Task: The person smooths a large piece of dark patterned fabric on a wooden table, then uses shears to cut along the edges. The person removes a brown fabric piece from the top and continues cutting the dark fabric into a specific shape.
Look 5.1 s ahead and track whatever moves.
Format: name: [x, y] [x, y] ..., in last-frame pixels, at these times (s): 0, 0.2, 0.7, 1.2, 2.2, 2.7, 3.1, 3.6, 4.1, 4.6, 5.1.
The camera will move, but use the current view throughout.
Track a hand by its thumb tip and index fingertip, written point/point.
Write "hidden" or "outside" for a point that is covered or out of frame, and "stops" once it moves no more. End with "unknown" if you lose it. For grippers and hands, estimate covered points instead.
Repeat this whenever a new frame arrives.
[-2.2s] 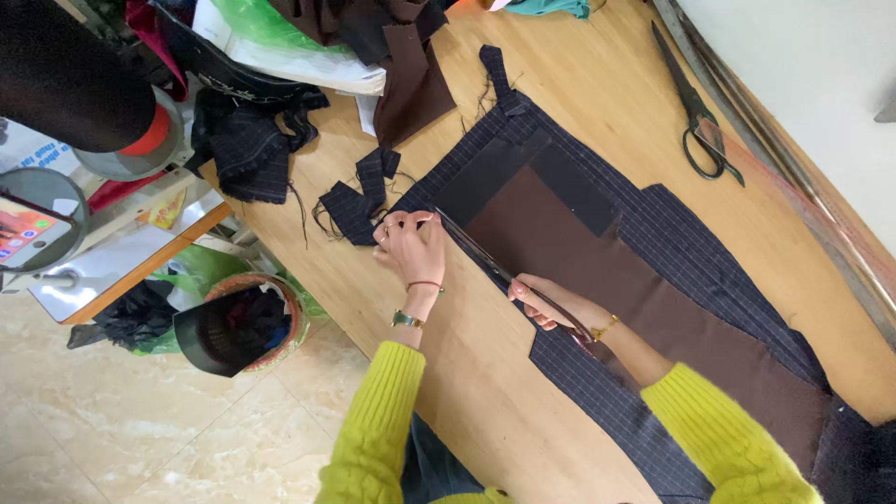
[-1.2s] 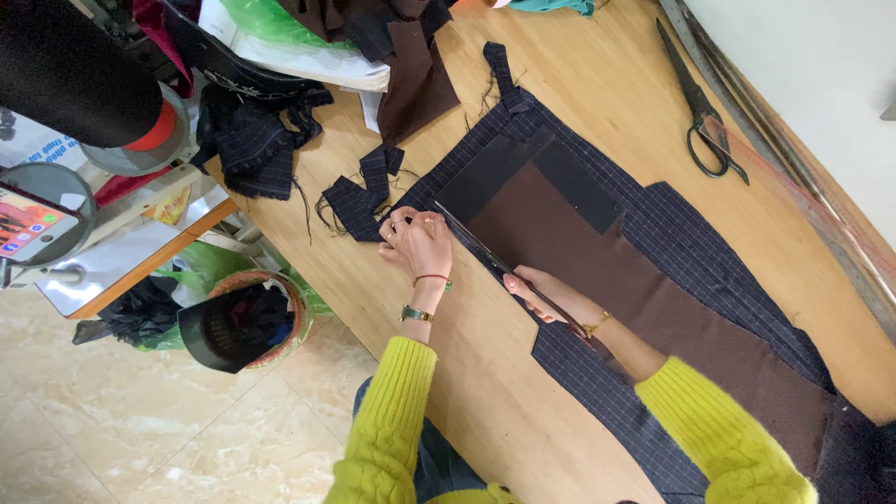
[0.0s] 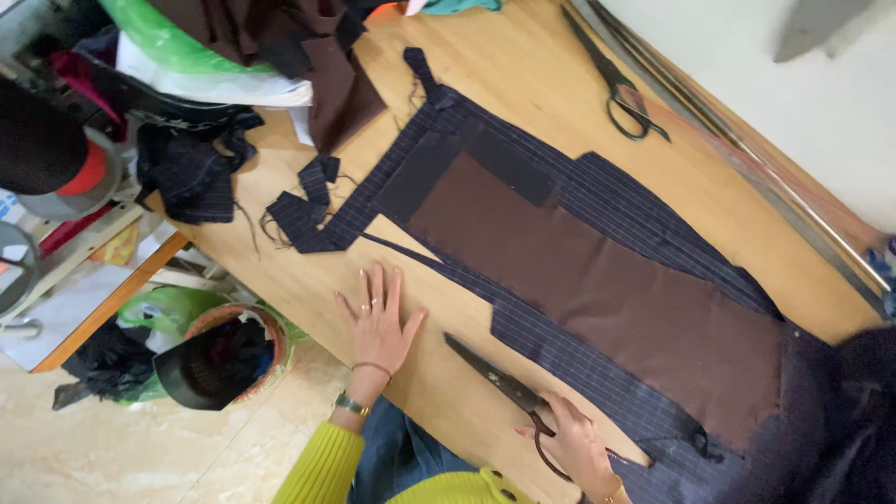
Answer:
tailor's shears with red-brown handles: [524, 396] [528, 412] [523, 416] [518, 410] stops
brown fabric pattern piece: [584, 280] [584, 280] [584, 280] [584, 280] [581, 291] [582, 284] [584, 281] [655, 317] [646, 337] stops
left hand: [425, 311]/[396, 268] [434, 330]/[413, 288] [436, 329]/[414, 289] [409, 280]/[401, 255] [428, 154]/[420, 149] [418, 168]/[410, 151] [438, 162]/[430, 157] [635, 327]/[633, 310] [592, 269]/[620, 291] [577, 343]/[573, 341] [634, 285]/[638, 294]
right hand: [520, 431]/[538, 394] [532, 448]/[543, 409] [544, 455]/[543, 413] [540, 425]/[548, 381] [520, 333]/[541, 308] [540, 323]/[560, 302] [539, 328]/[563, 304] [623, 361]/[622, 357] [581, 346]/[594, 328] [611, 393]/[603, 381] [790, 372]/[750, 344]

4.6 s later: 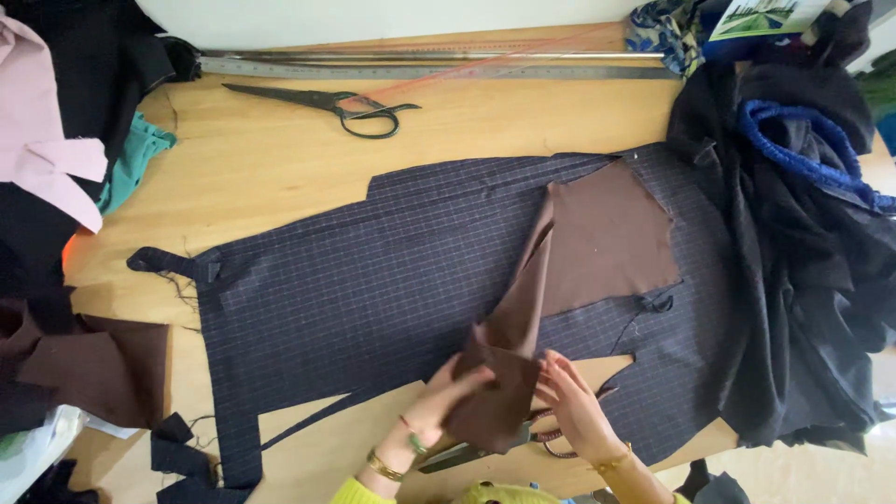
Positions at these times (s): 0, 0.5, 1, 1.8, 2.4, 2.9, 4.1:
brown fabric pattern piece: [539, 287] [540, 304] [399, 86] stops
left hand: [492, 372]/[494, 357] [470, 336]/[484, 327] [230, 54]/[199, 36] [306, 265]/[293, 249] [334, 249]/[324, 247] [337, 247]/[328, 246] [247, 275]/[221, 255]
right hand: [555, 364]/[543, 356] [645, 225]/[606, 222] [528, 51]/[526, 53] [581, 179]/[593, 151] [456, 242]/[463, 233] [462, 240]/[468, 233] [391, 297]/[385, 271]

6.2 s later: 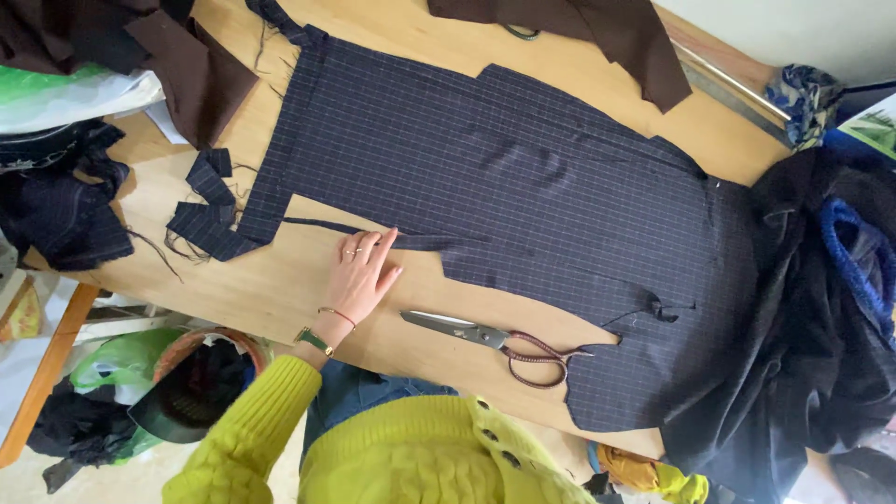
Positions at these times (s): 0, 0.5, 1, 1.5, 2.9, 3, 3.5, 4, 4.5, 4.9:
large dark plaid fabric: [539, 196] [539, 196] [539, 196] [535, 211] [541, 218] [542, 218] [534, 221] [536, 214] [528, 210] [527, 209]
long dark plaid fabric strip: [465, 266] [403, 317] [380, 351] stops
left hand: [399, 269]/[393, 232] [321, 248]/[326, 263] [453, 230]/[458, 214] [444, 226]/[462, 220] [451, 226]/[468, 215] [450, 228]/[467, 216] [454, 228]/[469, 216] [452, 223]/[466, 213] [436, 220]/[442, 219] [433, 222]/[438, 219]

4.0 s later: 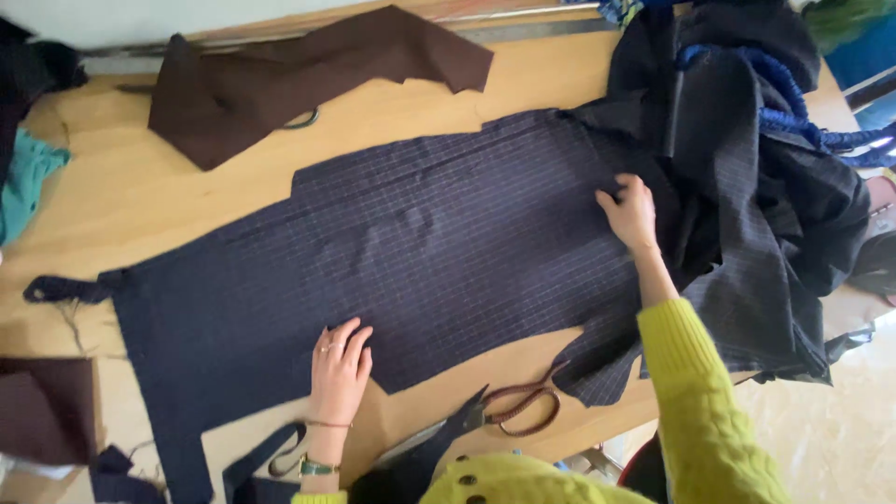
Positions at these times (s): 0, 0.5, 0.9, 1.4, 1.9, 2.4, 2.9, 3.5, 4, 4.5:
left hand: [364, 346]/[370, 330] [349, 355]/[352, 351] [346, 360]/[347, 357] [354, 272]/[346, 259] [376, 245]/[361, 243] [385, 232]/[374, 230] [385, 228]/[378, 229] [385, 226]/[377, 229] [387, 226]/[377, 228] [392, 230]/[377, 220]
right hand: [599, 192]/[618, 177] [610, 217]/[622, 212] [611, 216]/[622, 212] [605, 199]/[620, 192] [598, 174]/[611, 163] [578, 158]/[592, 145] [585, 152]/[592, 145] [591, 143]/[597, 138] [590, 145]/[598, 139] [573, 151]/[583, 134]

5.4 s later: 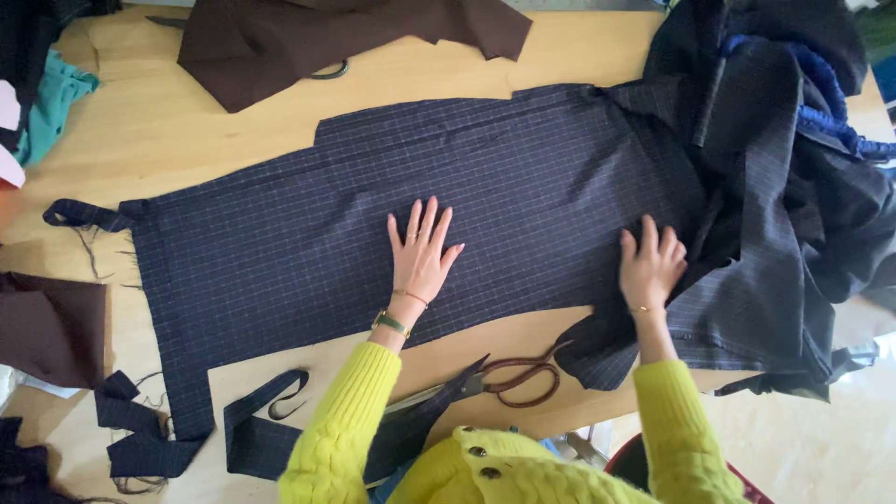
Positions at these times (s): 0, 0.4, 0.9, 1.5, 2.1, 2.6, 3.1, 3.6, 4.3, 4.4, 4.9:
left hand: [463, 246]/[451, 211] [432, 298]/[436, 285] [404, 295]/[401, 296] [405, 292]/[403, 297] [401, 291]/[400, 296] [408, 290]/[406, 296] [408, 293]/[405, 297] [447, 291]/[447, 272] [490, 236]/[484, 207] [490, 234]/[484, 206] [492, 230]/[490, 200]
right hand: [623, 235]/[645, 217] [641, 245]/[658, 234] [618, 224]/[633, 226] [633, 214]/[641, 218] [633, 215]/[639, 218] [642, 208]/[648, 212] [635, 217]/[645, 217] [654, 229]/[670, 222] [621, 166]/[634, 154] [617, 148]/[632, 134] [608, 113]/[609, 105]

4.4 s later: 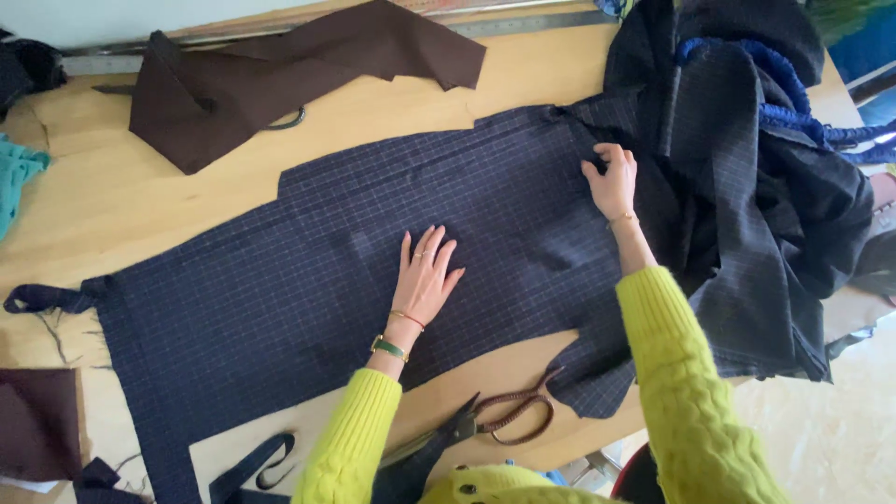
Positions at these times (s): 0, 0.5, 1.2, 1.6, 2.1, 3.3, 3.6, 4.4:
right hand: [582, 165]/[596, 150] [571, 131]/[571, 122] [580, 115]/[573, 107] [608, 261]/[615, 239] [590, 184]/[593, 171] [579, 108]/[580, 78] [567, 139]/[572, 118] [560, 139]/[573, 135]

